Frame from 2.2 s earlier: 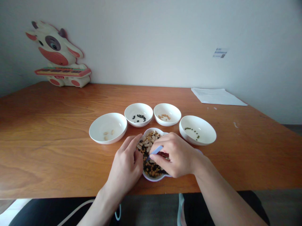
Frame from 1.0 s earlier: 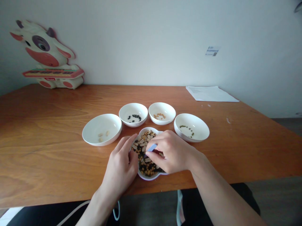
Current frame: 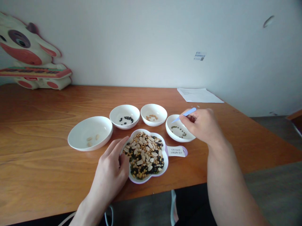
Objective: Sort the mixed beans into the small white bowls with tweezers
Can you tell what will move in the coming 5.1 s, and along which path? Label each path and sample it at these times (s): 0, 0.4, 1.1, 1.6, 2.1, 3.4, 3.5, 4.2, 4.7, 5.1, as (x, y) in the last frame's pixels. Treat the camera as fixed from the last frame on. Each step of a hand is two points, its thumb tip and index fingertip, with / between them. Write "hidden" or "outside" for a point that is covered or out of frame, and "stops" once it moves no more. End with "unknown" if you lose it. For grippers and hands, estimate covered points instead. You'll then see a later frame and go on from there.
light blue tweezers: (184, 115) (142, 151) (140, 152) (140, 152) (140, 151) (141, 151) (141, 151) (141, 151) (141, 152) (165, 128)
right hand: (182, 116)/(194, 127) (139, 153)/(142, 159) (138, 154)/(139, 160) (138, 154)/(138, 160) (137, 153)/(138, 159) (140, 154)/(142, 161) (140, 155)/(142, 162) (139, 154)/(142, 161) (139, 155)/(143, 162) (160, 131)/(161, 138)

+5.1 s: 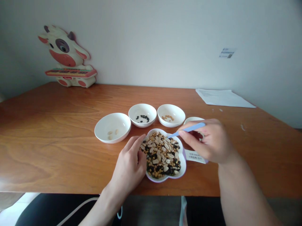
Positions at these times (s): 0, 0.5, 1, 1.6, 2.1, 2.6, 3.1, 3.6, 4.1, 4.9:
light blue tweezers: (186, 130) (213, 115) (210, 116) (203, 120) (206, 117) (162, 145) (166, 140) (160, 151) (160, 155) (160, 151)
right hand: (181, 132)/(181, 140) (209, 116)/(218, 128) (208, 117)/(221, 128) (202, 122)/(210, 131) (200, 118)/(216, 132) (159, 147)/(172, 158) (162, 140)/(171, 151) (157, 152)/(159, 160) (156, 159)/(154, 165) (157, 154)/(155, 160)

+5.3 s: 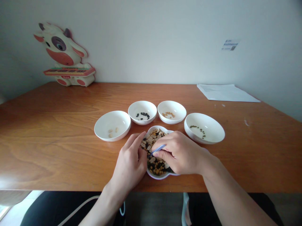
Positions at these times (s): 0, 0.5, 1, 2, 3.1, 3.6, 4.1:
light blue tweezers: (158, 149) (158, 150) (158, 150) (157, 150) (158, 150) (159, 149) (221, 114)
right hand: (154, 152)/(154, 157) (154, 152)/(156, 158) (155, 152)/(155, 158) (154, 152)/(155, 157) (154, 152)/(155, 158) (155, 152)/(156, 158) (215, 116)/(229, 130)

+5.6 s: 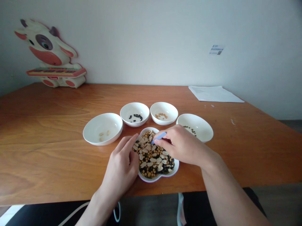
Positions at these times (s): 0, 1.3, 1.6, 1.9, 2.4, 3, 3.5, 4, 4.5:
light blue tweezers: (159, 138) (162, 134) (162, 134) (162, 134) (161, 133) (165, 130) (200, 113) (174, 127) (163, 140)
right hand: (157, 140)/(164, 150) (161, 136)/(159, 142) (161, 137)/(160, 143) (160, 137)/(161, 143) (160, 136)/(162, 144) (163, 131)/(170, 142) (195, 113)/(205, 128) (171, 128)/(184, 140) (162, 143)/(175, 150)

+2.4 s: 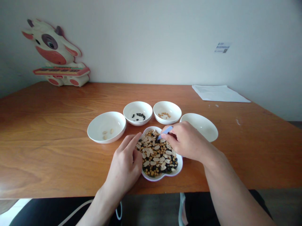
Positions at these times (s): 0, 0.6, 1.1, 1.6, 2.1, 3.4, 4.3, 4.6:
light blue tweezers: (165, 132) (169, 129) (205, 112) (178, 127) (167, 139) (168, 128) (167, 129) (165, 129)
right hand: (163, 135)/(165, 143) (167, 130)/(174, 142) (200, 113)/(210, 128) (175, 128)/(188, 140) (166, 142)/(179, 149) (165, 130)/(167, 138) (164, 130)/(164, 137) (163, 131)/(162, 137)

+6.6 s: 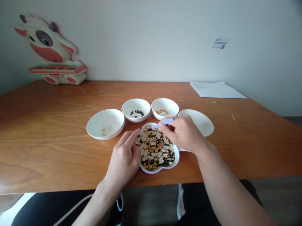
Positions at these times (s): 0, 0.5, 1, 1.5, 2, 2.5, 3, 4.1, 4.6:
light blue tweezers: (164, 124) (167, 119) (100, 115) (150, 115) (162, 143) (173, 135) (169, 135) (170, 136) (171, 138)
left hand: (135, 144)/(142, 129) (134, 145)/(142, 130) (134, 146)/(145, 135) (134, 146)/(143, 130) stops
right hand: (160, 125)/(164, 134) (160, 119)/(177, 131) (99, 116)/(109, 122) (146, 117)/(162, 129) (159, 147)/(169, 149) (169, 137)/(176, 143) (165, 138)/(176, 143) (166, 138)/(174, 146) (167, 142)/(173, 148)

